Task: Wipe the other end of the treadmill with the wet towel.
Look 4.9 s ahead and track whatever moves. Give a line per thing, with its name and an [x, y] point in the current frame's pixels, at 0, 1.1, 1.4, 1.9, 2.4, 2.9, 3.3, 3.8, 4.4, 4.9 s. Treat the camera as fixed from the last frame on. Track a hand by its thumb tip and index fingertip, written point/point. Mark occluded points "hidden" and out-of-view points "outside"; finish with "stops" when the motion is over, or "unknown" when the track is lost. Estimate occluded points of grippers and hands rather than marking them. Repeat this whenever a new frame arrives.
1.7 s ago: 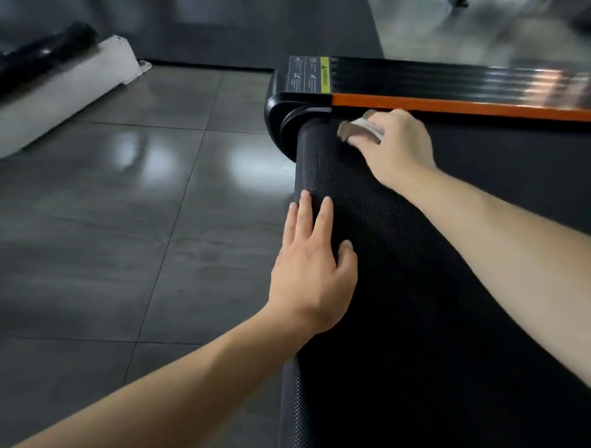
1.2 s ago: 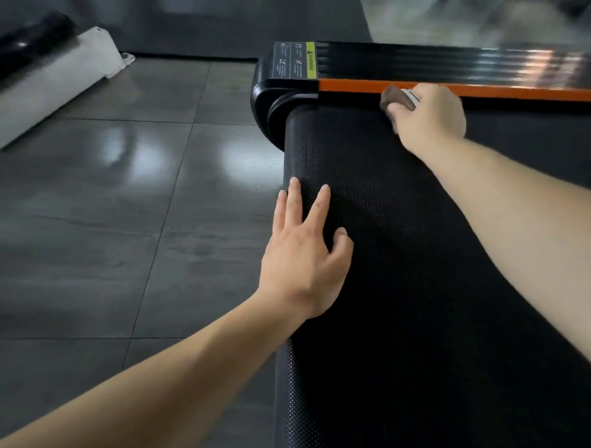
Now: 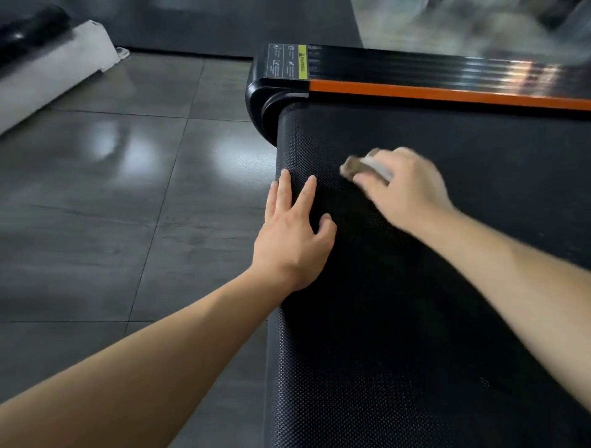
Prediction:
folded brown and grey towel: [367, 167] [411, 183] [395, 218] [398, 301] [431, 355] outside outside [499, 281] [449, 263] [463, 183]
left hand: [326, 212]/[312, 171] [324, 212]/[312, 172] [324, 210]/[311, 172] [326, 218]/[312, 182] [337, 295]/[327, 243] [337, 295]/[327, 245] [387, 291]/[375, 236] [392, 291]/[377, 241] [397, 268]/[373, 213] [402, 269]/[375, 212]
right hand: [357, 172]/[364, 170] [400, 185]/[410, 186] [387, 218]/[399, 216] [388, 303]/[407, 311] [424, 358]/[435, 356] outside outside [484, 278]/[500, 292] [432, 277]/[446, 273] [451, 181]/[462, 185]

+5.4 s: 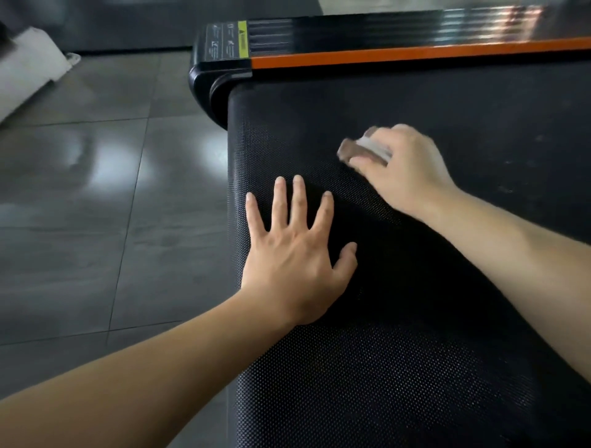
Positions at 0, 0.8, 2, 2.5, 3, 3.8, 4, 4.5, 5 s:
folded brown and grey towel: [364, 150] [376, 81] [389, 104] [464, 132] [456, 246] [550, 415] outside [585, 335] [548, 209]
left hand: [353, 243]/[326, 187] [355, 241]/[327, 188] [356, 239]/[328, 187] [356, 240]/[328, 188] [354, 241]/[326, 188] [404, 281]/[380, 230] [422, 287]/[386, 233] [424, 288]/[388, 233] [436, 278]/[408, 228]
right hand: [350, 158]/[362, 156] [364, 89]/[379, 90] [380, 110]/[395, 117] [449, 136]/[464, 145] [445, 256]/[465, 262] outside [585, 364]/outside [566, 352]/outside [541, 212]/[550, 211]

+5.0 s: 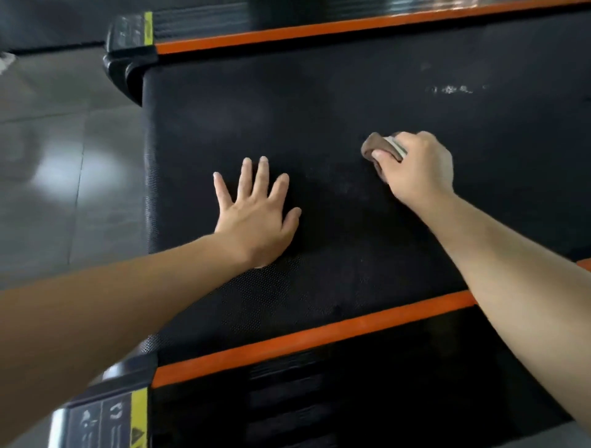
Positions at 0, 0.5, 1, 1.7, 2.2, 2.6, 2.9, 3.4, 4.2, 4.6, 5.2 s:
folded brown and grey towel: [383, 147] [341, 133] [345, 101] [327, 44] [321, 56] [329, 90] [346, 116] [400, 135] [406, 251] [417, 233] [407, 104]
left hand: [295, 205]/[281, 172] [312, 179]/[297, 147] [331, 155]/[304, 129] [339, 156]/[307, 126] [340, 155]/[308, 124] [338, 156]/[307, 126] [338, 157]/[306, 128] [333, 155]/[306, 130] [332, 157]/[304, 131] [334, 157]/[307, 132] [345, 156]/[309, 130]
right hand: [375, 150]/[388, 149] [330, 142]/[344, 147] [337, 106]/[346, 105] [321, 47]/[330, 52] [315, 60]/[321, 60] [324, 94]/[330, 97] [340, 118]/[341, 115] [394, 137]/[400, 143] [406, 267]/[404, 264] [415, 248]/[420, 244] [398, 110]/[404, 113]

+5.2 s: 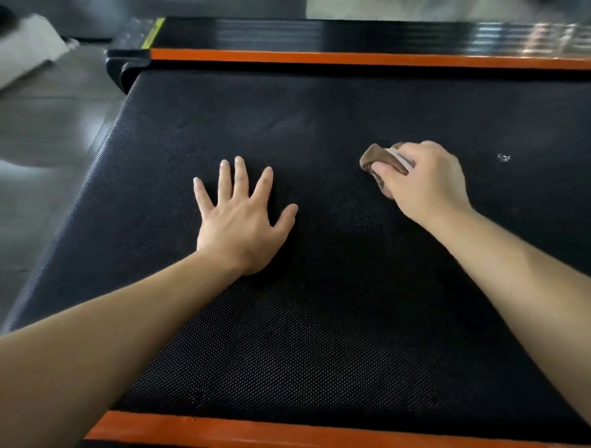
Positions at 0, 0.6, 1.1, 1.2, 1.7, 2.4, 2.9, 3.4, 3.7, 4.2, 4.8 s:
folded brown and grey towel: [385, 160] [345, 156] [335, 92] [376, 72] [392, 82] [407, 138] [377, 222] [434, 262] [429, 325] [481, 306] [492, 279]
left hand: [293, 204]/[266, 165] [294, 204]/[270, 165] [292, 205]/[270, 163] [292, 205]/[270, 163] [294, 205]/[271, 163] [288, 239]/[277, 193] [283, 309]/[273, 253] [289, 320]/[277, 259] [300, 313]/[291, 255] [308, 316]/[298, 256] [404, 247]/[383, 198]
right hand: [371, 165]/[381, 169] [336, 168]/[350, 168] [328, 95]/[339, 92] [368, 74]/[381, 74] [383, 84]/[394, 92] [403, 134]/[413, 139] [368, 224]/[377, 220] [423, 265]/[429, 267] [418, 337]/[426, 327] [466, 313]/[484, 323] [479, 288]/[482, 292]

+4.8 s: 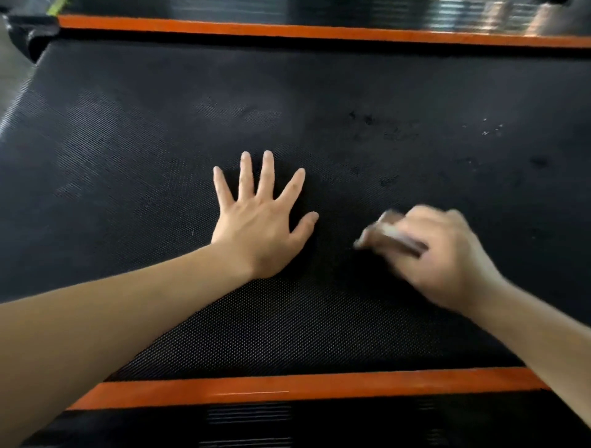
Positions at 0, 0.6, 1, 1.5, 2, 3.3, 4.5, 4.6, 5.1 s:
folded brown and grey towel: [389, 236] [369, 172] [342, 151] [355, 96] [341, 66] [358, 79] [423, 152] [418, 159] [377, 265]
right hand: [376, 244]/[383, 249] [355, 175]/[368, 178] [329, 157]/[341, 156] [346, 99]/[354, 105] [330, 69]/[341, 70] [353, 82]/[362, 84] [414, 153]/[425, 168] [409, 155]/[423, 174] [372, 273]/[380, 275]

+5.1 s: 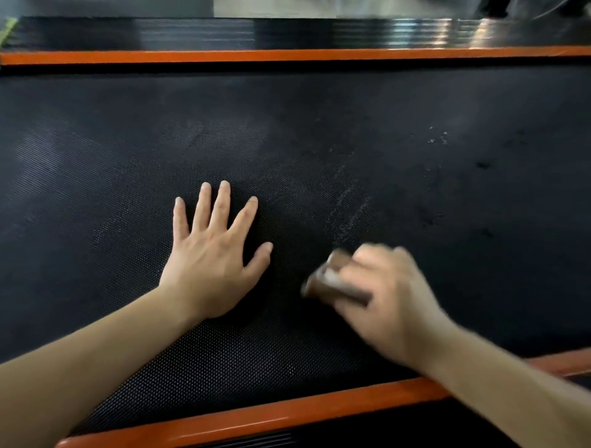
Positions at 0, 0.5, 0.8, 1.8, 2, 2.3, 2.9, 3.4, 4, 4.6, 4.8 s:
folded brown and grey towel: [332, 281] [370, 305] [346, 319] [405, 286] [439, 215] [403, 215] [371, 152] [365, 100] [350, 68] [402, 71] [371, 93]
left hand: [269, 242]/[251, 196] [270, 243]/[252, 201] [273, 251]/[255, 207] [280, 255]/[263, 210] [285, 254]/[278, 209] [309, 233]/[299, 191] [333, 223]/[319, 181] [336, 223]/[323, 178] [337, 223]/[323, 178] [337, 225]/[322, 182] [337, 225]/[321, 182]
right hand: [327, 289]/[338, 289] [363, 321]/[361, 309] [334, 339]/[326, 325] [390, 301]/[402, 301] [422, 218]/[438, 237] [391, 219]/[394, 216] [360, 156]/[371, 157] [359, 105]/[366, 107] [345, 67]/[355, 70] [395, 75]/[404, 84] [364, 98]/[369, 103]

